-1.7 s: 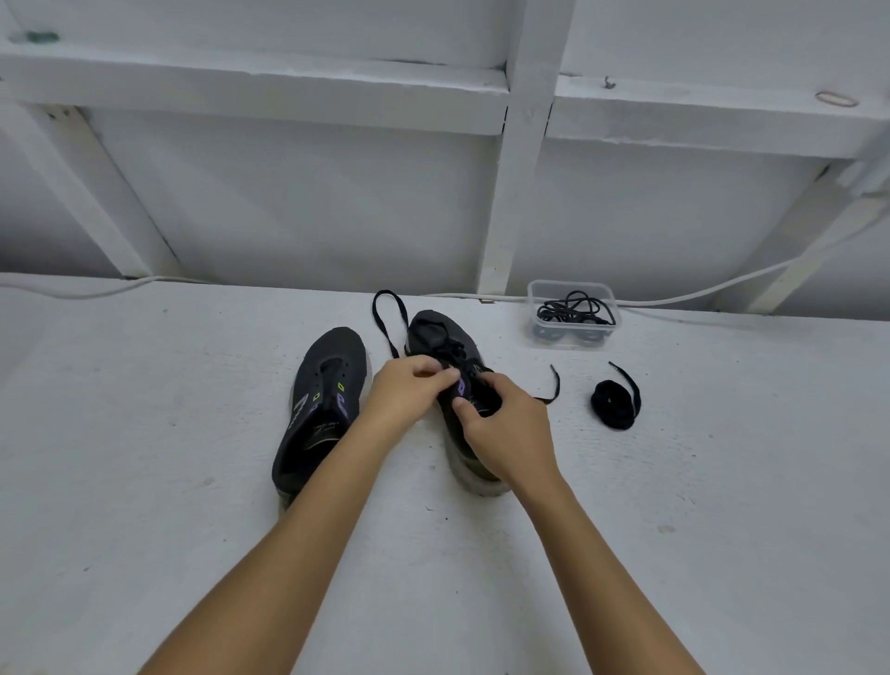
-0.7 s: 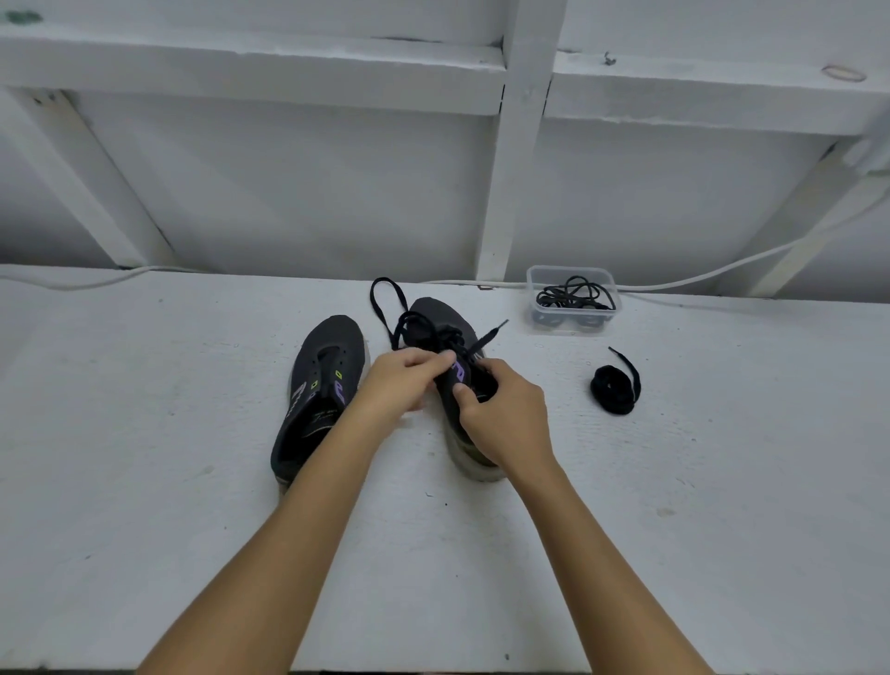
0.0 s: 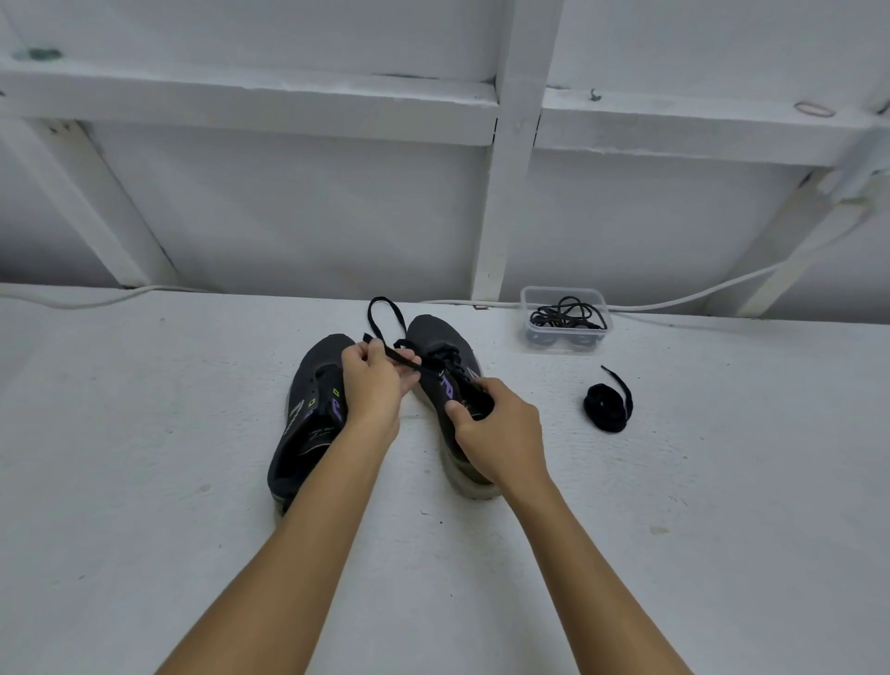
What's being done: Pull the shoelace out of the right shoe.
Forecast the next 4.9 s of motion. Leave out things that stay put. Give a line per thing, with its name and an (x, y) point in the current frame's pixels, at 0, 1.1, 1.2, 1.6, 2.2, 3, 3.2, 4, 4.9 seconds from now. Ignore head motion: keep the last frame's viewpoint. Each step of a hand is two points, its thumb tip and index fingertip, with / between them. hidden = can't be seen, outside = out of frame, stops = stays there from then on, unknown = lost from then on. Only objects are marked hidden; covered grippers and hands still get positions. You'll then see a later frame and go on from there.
loose black shoelace: (405, 349) (404, 347) (403, 347) (405, 345) (412, 348) (417, 349) (418, 349) (419, 350) (439, 359)
left hand: (370, 345)/(379, 345) (431, 370)/(438, 377) (432, 369)/(437, 374) (428, 366)/(431, 368) (443, 380)/(447, 381) (468, 406)/(458, 386) (470, 406)/(454, 381) (463, 406)/(439, 371) (462, 406)/(447, 378)
right hand: (451, 400)/(469, 378) (450, 377)/(446, 381) (454, 376)/(450, 385) (449, 373)/(445, 386) (463, 391)/(457, 387) (460, 380)/(462, 387) (462, 371)/(463, 377) (456, 377)/(463, 386) (508, 334)/(504, 340)

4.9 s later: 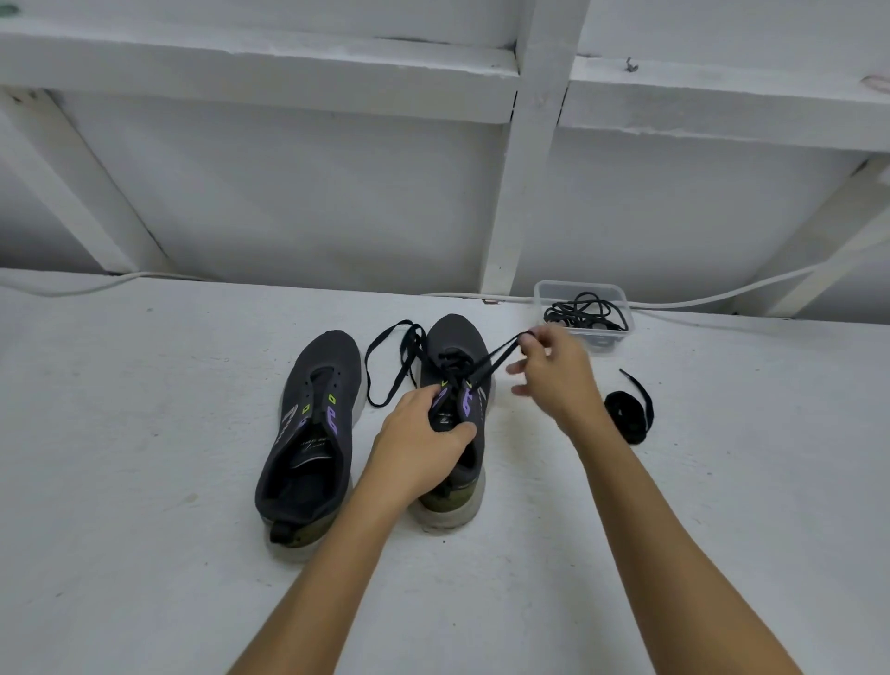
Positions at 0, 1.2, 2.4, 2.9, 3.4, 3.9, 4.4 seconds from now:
left hand: (470, 419)/(454, 385) (472, 418)/(454, 390) (469, 397)/(459, 375) (457, 382)/(440, 388) (443, 394)/(442, 384) (435, 363)/(434, 374) (435, 359)/(430, 374)
right hand: (521, 337)/(517, 344) (536, 337)/(531, 350) (481, 386)/(482, 397) (497, 388)/(490, 392) (452, 413)/(463, 405) (452, 427)/(450, 410) (455, 421)/(451, 408)

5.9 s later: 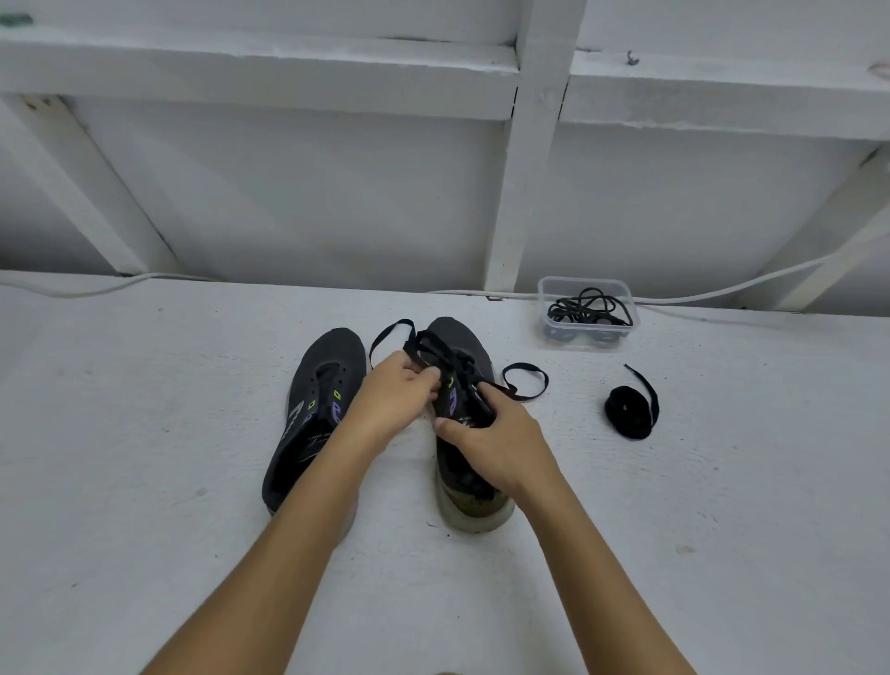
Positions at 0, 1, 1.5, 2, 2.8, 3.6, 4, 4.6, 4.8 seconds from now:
loose black shoelace: (438, 356) (434, 355) (432, 352) (429, 352) (424, 352) (411, 350) (406, 350) (412, 349) (419, 345)
left hand: (434, 365)/(433, 369) (440, 369)/(438, 382) (446, 369)/(443, 382) (446, 367)/(441, 371) (458, 376)/(458, 377) (394, 362)/(399, 360) (443, 376)/(420, 365) (433, 372)/(442, 383) (448, 370)/(453, 374)
right hand: (437, 415)/(450, 394) (444, 417)/(459, 393) (445, 415)/(456, 390) (448, 415)/(454, 399) (449, 415)/(455, 390) (464, 391)/(448, 382) (451, 384)/(443, 395) (489, 387)/(484, 391) (469, 389)/(467, 391)

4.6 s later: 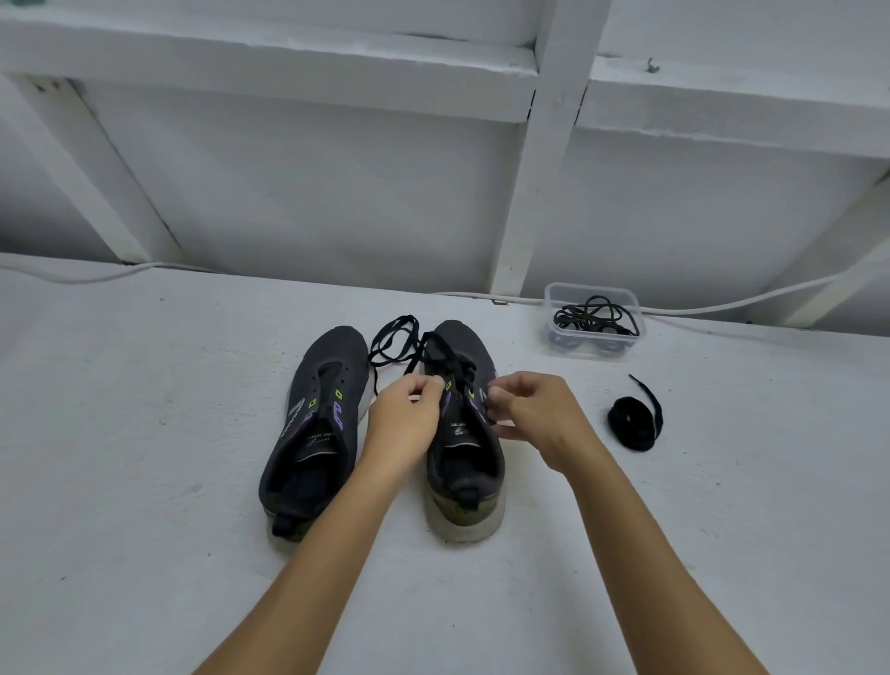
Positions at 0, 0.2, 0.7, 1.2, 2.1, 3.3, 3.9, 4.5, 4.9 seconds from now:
loose black shoelace: (416, 351) (423, 348) (431, 350) (428, 351) (425, 348) (435, 361) (446, 365) (459, 365) (449, 361)
left hand: (436, 375)/(445, 386) (452, 374)/(457, 378) (477, 415)/(468, 401) (474, 414)/(463, 407) (474, 416)/(455, 408) (475, 413)/(451, 393) (475, 414)/(458, 397) (476, 413)/(464, 408) (475, 413)/(462, 409)
right hand: (492, 392)/(487, 396) (472, 394)/(470, 395) (496, 362)/(494, 372) (495, 364)/(499, 371) (470, 385)/(482, 400) (483, 378)/(481, 388) (507, 358)/(503, 369) (549, 338)/(544, 347) (492, 381)/(492, 390)

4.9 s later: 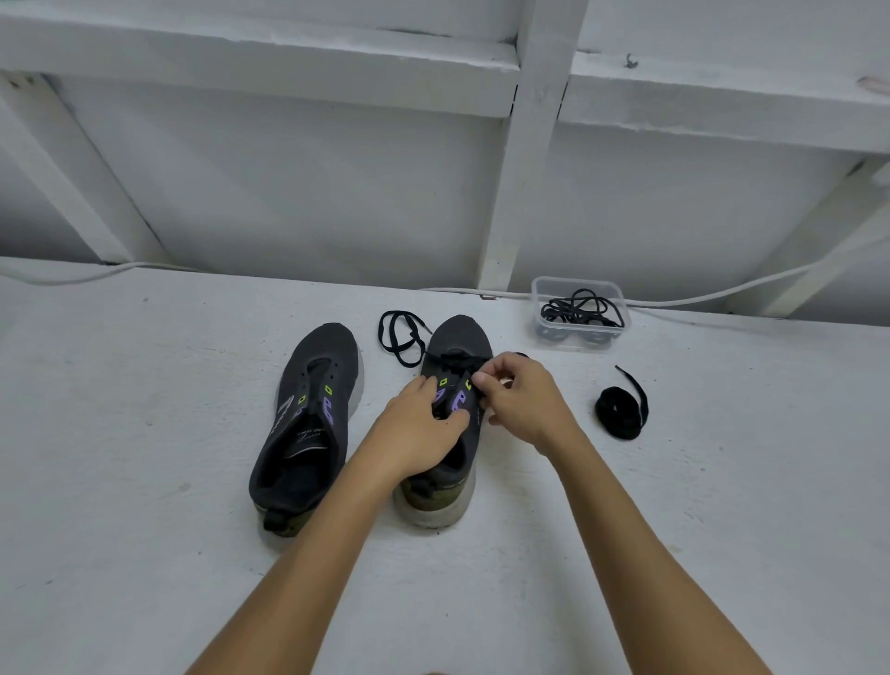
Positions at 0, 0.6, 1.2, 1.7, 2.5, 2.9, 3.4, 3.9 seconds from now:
dark gray sneaker: (445, 422) (444, 421) (445, 422) (452, 425) (463, 431) stops
loose black shoelace: (438, 355) (438, 348) (440, 348) (442, 359) (451, 367) (447, 363) (441, 358) (435, 353)
left hand: (464, 405)/(452, 402) (459, 386)/(467, 381) (461, 377)/(468, 378) (427, 379)/(418, 399) (424, 351)/(422, 359) (440, 378)/(430, 383) (440, 372)/(426, 378) (425, 358)/(425, 363)
right hand: (481, 374)/(481, 382) (494, 389)/(494, 390) (479, 384)/(476, 387) (498, 377)/(515, 356) (442, 431)/(453, 404) (444, 424)/(454, 406) (446, 420)/(456, 401) (447, 416)/(461, 400)

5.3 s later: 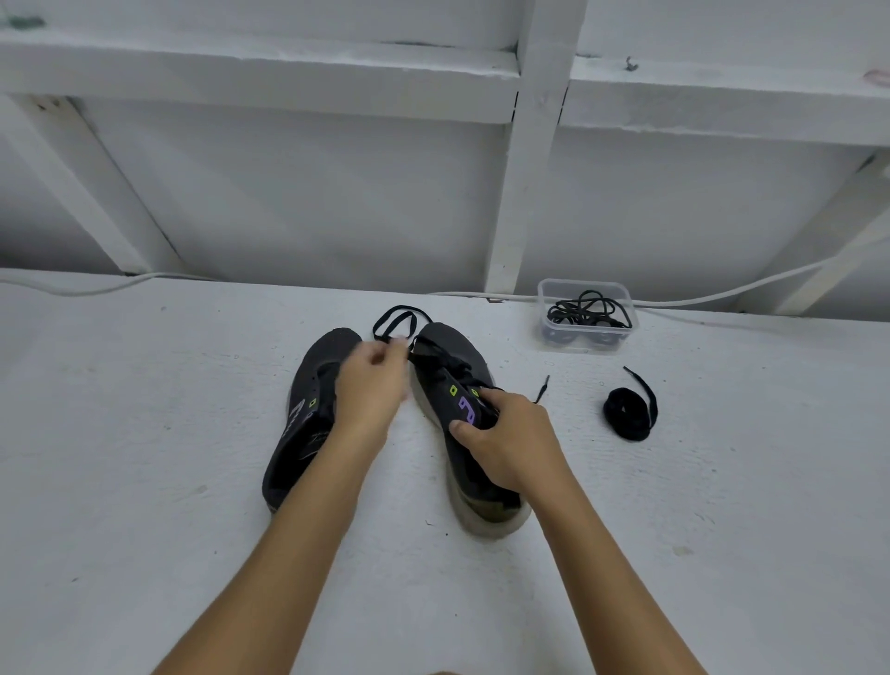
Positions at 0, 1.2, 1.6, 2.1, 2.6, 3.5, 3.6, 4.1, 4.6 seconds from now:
loose black shoelace: (423, 351) (401, 351) (408, 343) (406, 337) (403, 338) (410, 335) (411, 338) (406, 346) (409, 347)
left hand: (401, 335)/(402, 351) (333, 318)/(339, 329) (438, 368)/(440, 373) (426, 369)/(434, 373) (434, 372)/(439, 369) (419, 361)/(427, 361) (397, 356)/(405, 350) (467, 371)/(446, 367) (484, 410)/(445, 385)
right hand: (458, 414)/(467, 394) (461, 414)/(471, 396) (459, 416)/(466, 399) (455, 378)/(453, 365) (450, 371)/(446, 374) (462, 369)/(458, 363) (483, 366)/(480, 364) (491, 384)/(484, 389) (469, 377)/(469, 382)

